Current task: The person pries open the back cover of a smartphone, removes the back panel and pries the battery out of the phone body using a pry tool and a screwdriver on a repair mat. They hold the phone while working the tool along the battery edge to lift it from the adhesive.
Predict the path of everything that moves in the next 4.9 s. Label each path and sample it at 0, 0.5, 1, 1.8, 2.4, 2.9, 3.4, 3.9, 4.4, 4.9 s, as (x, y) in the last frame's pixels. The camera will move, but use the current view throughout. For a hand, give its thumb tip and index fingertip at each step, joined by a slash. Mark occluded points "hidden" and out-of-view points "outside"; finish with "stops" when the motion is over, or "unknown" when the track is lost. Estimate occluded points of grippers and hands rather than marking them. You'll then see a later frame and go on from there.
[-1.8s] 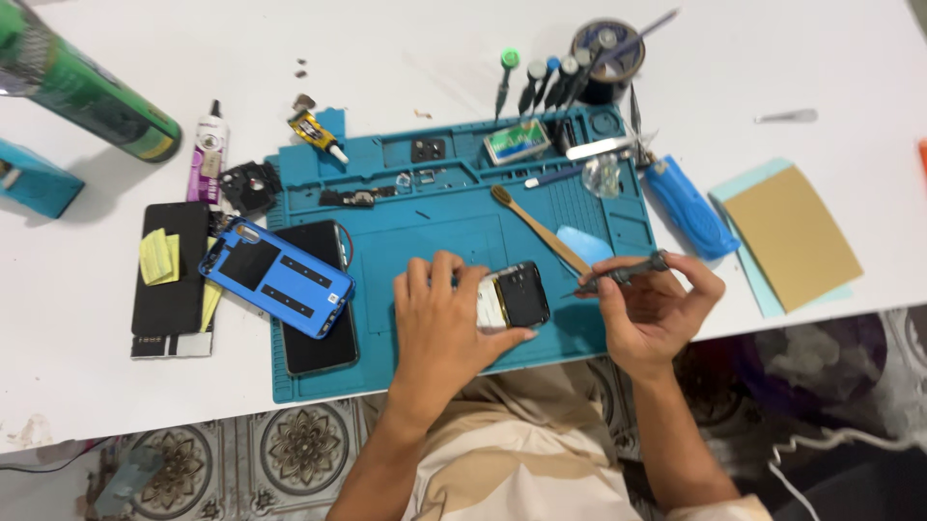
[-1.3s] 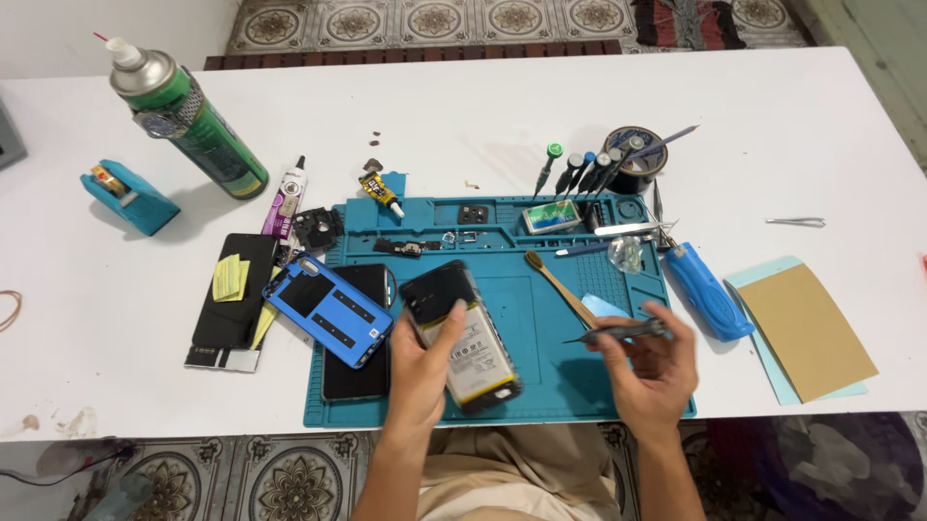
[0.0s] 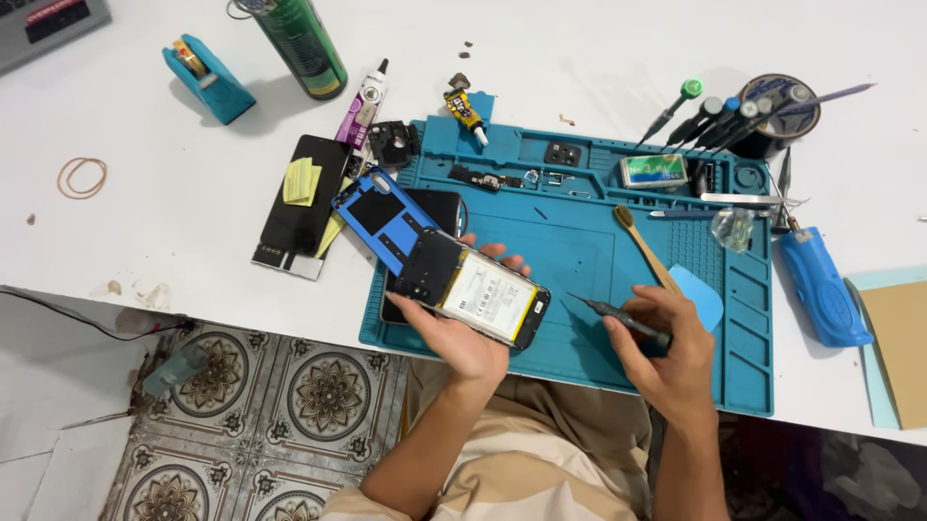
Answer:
opened smartphone with exposed battery: (471, 289) (477, 291) (481, 294) (494, 294) (495, 292) (494, 294) (494, 295) (493, 297) stops
dark grey precision screwdriver: (623, 320) (600, 328) (603, 327) (600, 317) (607, 317) (605, 322) (606, 323) (606, 323) (603, 324) (630, 314)
left hand: (387, 295)/(468, 239) (396, 295)/(476, 241) (404, 300)/(484, 245) (432, 309)/(508, 242) (438, 303)/(506, 240) (434, 306)/(502, 245) (433, 306)/(502, 244) (435, 308)/(500, 246) (432, 309)/(500, 248) (426, 303)/(510, 258)
right hand: (611, 320)/(640, 288) (592, 335)/(605, 317) (592, 324)/(598, 313) (597, 321)/(609, 296) (591, 338)/(627, 294) (597, 329)/(628, 295) (609, 334)/(631, 293) (589, 341)/(629, 290) (593, 343)/(627, 299) (622, 317)/(638, 303)

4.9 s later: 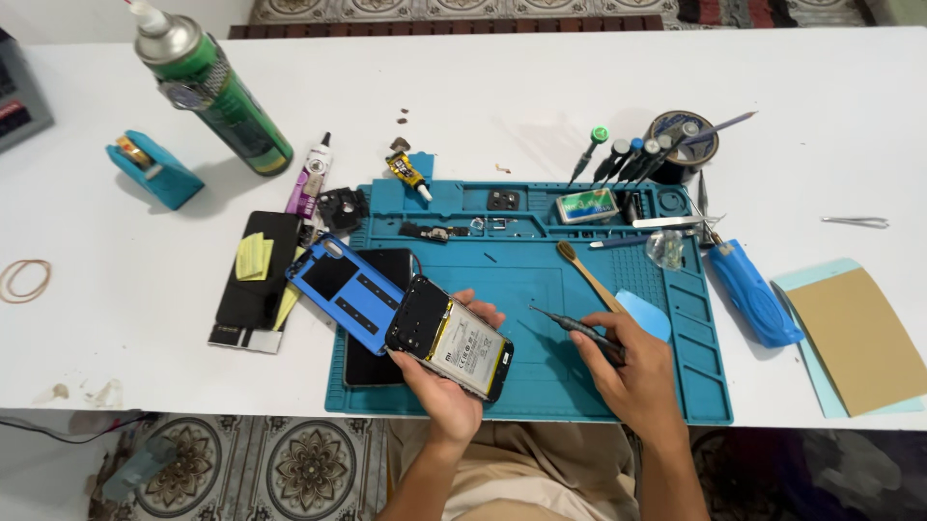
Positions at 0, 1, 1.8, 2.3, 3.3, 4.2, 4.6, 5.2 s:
opened smartphone with exposed battery: (450, 339) (474, 343) (415, 350) (419, 345) (438, 343) stops
dark grey precision screwdriver: (582, 331) (571, 339) (554, 361) (542, 356) stops
left hand: (388, 349)/(464, 295) (417, 335)/(497, 308) (347, 381)/(404, 299) (348, 374)/(406, 293) (387, 369)/(444, 295) (398, 376)/(451, 300) (393, 370)/(454, 294) (396, 380)/(457, 301)
right hand: (576, 336)/(587, 320) (565, 343)/(576, 332) (546, 370)/(550, 350) (538, 362)/(541, 348) (526, 346)/(534, 339) (531, 354)/(536, 347) (529, 358)/(527, 338) (528, 367)/(550, 320)

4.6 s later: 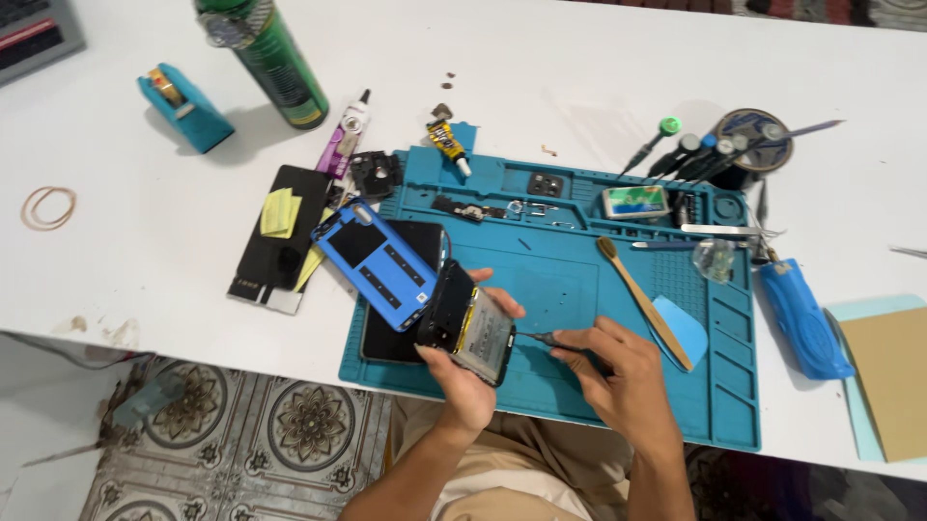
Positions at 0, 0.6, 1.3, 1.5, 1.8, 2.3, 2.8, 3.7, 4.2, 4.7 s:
opened smartphone with exposed battery: (468, 324) (469, 329) (465, 329) (464, 328) (465, 332) (473, 334) (479, 337) (458, 338) (468, 339) (519, 365)
dark grey precision screwdriver: (565, 346) (567, 348) (570, 351) (575, 349) (587, 332) (594, 346) (594, 353) (581, 351) (606, 334) (604, 338)
left hand: (413, 352)/(485, 275) (415, 363)/(487, 283) (418, 368)/(485, 284) (418, 367)/(483, 286) (391, 347)/(476, 289) (406, 334)/(502, 295) (414, 329)/(509, 297) (389, 339)/(472, 292) (401, 347)/(486, 290) (500, 323)/(563, 316)
right hand: (556, 354)/(557, 333) (553, 363)/(584, 316) (570, 361)/(590, 318) (572, 359)/(582, 340) (582, 340)/(594, 327) (583, 352)/(603, 345) (581, 355)/(601, 355) (571, 356)/(587, 348) (597, 336)/(612, 331) (596, 339)/(610, 333)

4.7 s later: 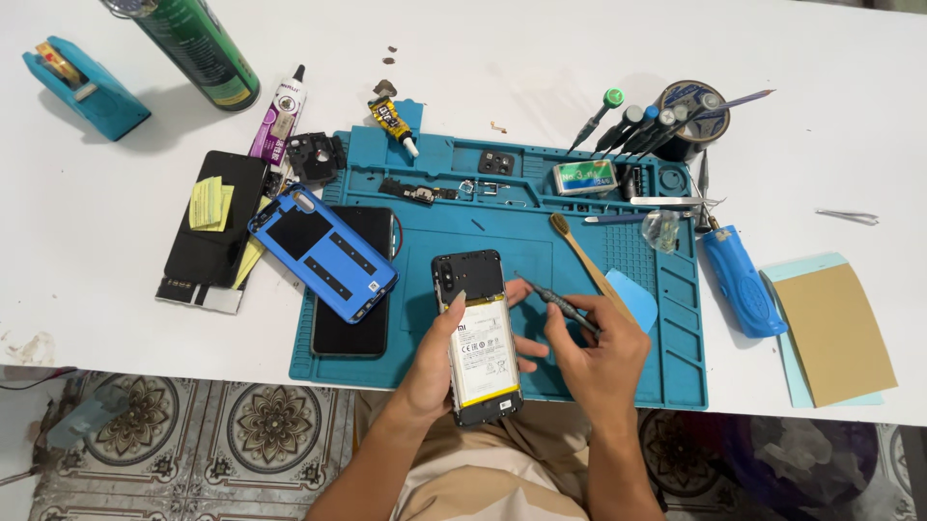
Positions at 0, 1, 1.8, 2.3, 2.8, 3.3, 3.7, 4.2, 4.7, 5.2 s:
opened smartphone with exposed battery: (477, 337) (480, 333) (389, 314) (405, 309) (420, 309) (414, 325) (396, 307) stops
dark grey precision screwdriver: (561, 304) (559, 312) (517, 333) (520, 331) (517, 329) (532, 331) stops
left hand: (455, 295)/(520, 285) (466, 289)/(514, 275) (339, 351)/(356, 258) (369, 327)/(381, 246) (456, 302)/(444, 260) (453, 297)/(459, 262) (429, 294)/(427, 256) (436, 297)/(428, 257) stops
right hand: (552, 306)/(566, 299) (550, 316)/(569, 306) (513, 342)/(523, 319) (510, 337)/(521, 317) (512, 336)/(522, 321) (527, 334)/(536, 319) (531, 333)/(539, 322) stops

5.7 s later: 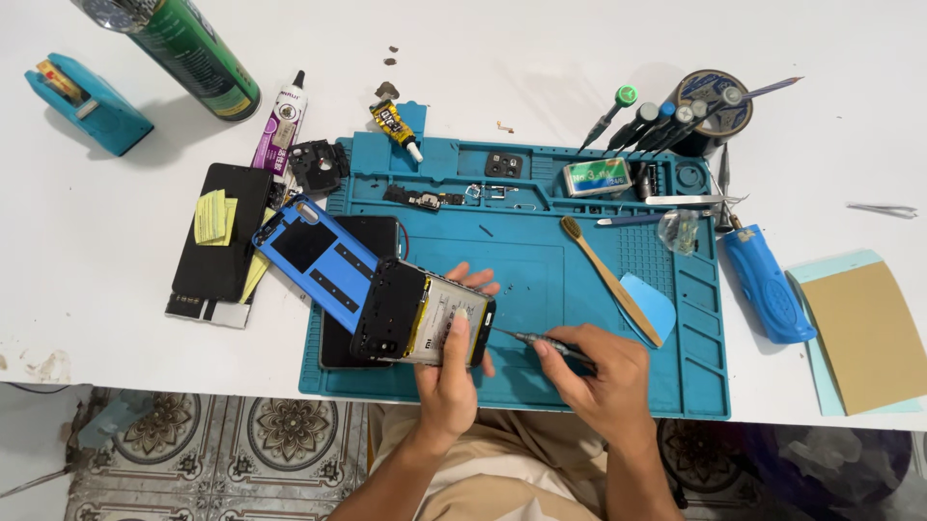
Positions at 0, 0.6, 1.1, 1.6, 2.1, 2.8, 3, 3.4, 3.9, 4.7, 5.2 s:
opened smartphone with exposed battery: (424, 316) (427, 317) (421, 323) (415, 318) (416, 320) (416, 321) (415, 320) (413, 324) (437, 318) (432, 318) (405, 322)
dark grey precision screwdriver: (546, 343) (532, 340) (533, 337) (538, 336) (543, 344) (545, 343) (543, 343) (564, 323) (575, 327) (586, 326) (605, 332)
left hand: (453, 315)/(458, 268) (452, 315)/(455, 282) (451, 315)/(448, 274) (445, 315)/(444, 270) (447, 316)/(447, 274) (449, 317)/(447, 276) (449, 318)/(447, 275) (450, 318)/(444, 274) (475, 334)/(479, 285) (477, 325)/(473, 280) (447, 321)/(438, 277)
right hand: (540, 343)/(550, 336) (541, 350)/(534, 316) (534, 352)/(543, 299) (529, 350)/(550, 306) (537, 346)/(549, 335) (539, 345)/(551, 335) (536, 346)/(551, 336) (559, 321)/(571, 316) (561, 319)/(571, 319) (584, 317)/(591, 319) (617, 316)/(617, 323)

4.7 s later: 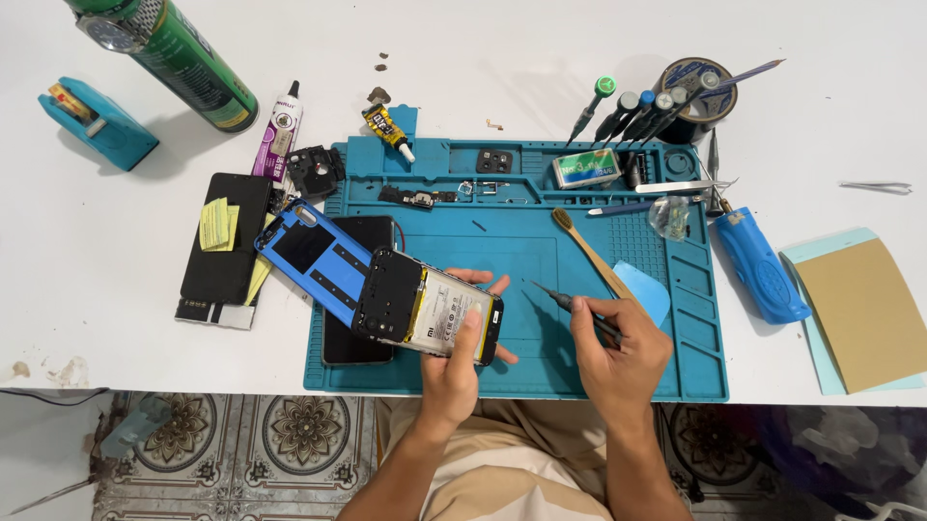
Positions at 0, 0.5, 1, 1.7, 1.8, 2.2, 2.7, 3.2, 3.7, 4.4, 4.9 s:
opened smartphone with exposed battery: (427, 307) (402, 311) (384, 324) (397, 317) (398, 316) (409, 312) (411, 314) (410, 314) (414, 311) stops
dark grey precision screwdriver: (579, 310) (599, 314) (592, 319) (549, 315) (555, 307) (573, 341) (549, 346) (541, 343) (534, 344) (526, 351) (526, 356)
left hand: (471, 311)/(467, 268) (442, 308)/(432, 267) (411, 313)/(415, 272) (396, 313)/(433, 273) (399, 312)/(434, 273) (407, 309)/(445, 267) (415, 312)/(450, 271) (417, 312)/(449, 270) (422, 312)/(454, 275) stops
right hand: (577, 301)/(584, 302) (610, 298)/(611, 306) (606, 317)/(654, 315) (541, 328)/(573, 294) (544, 320)/(577, 284) (561, 344)/(618, 341) (532, 348)/(592, 350) (523, 345)/(583, 341) (521, 347)/(577, 340) (511, 356)/(565, 348) (511, 363)/(565, 359)

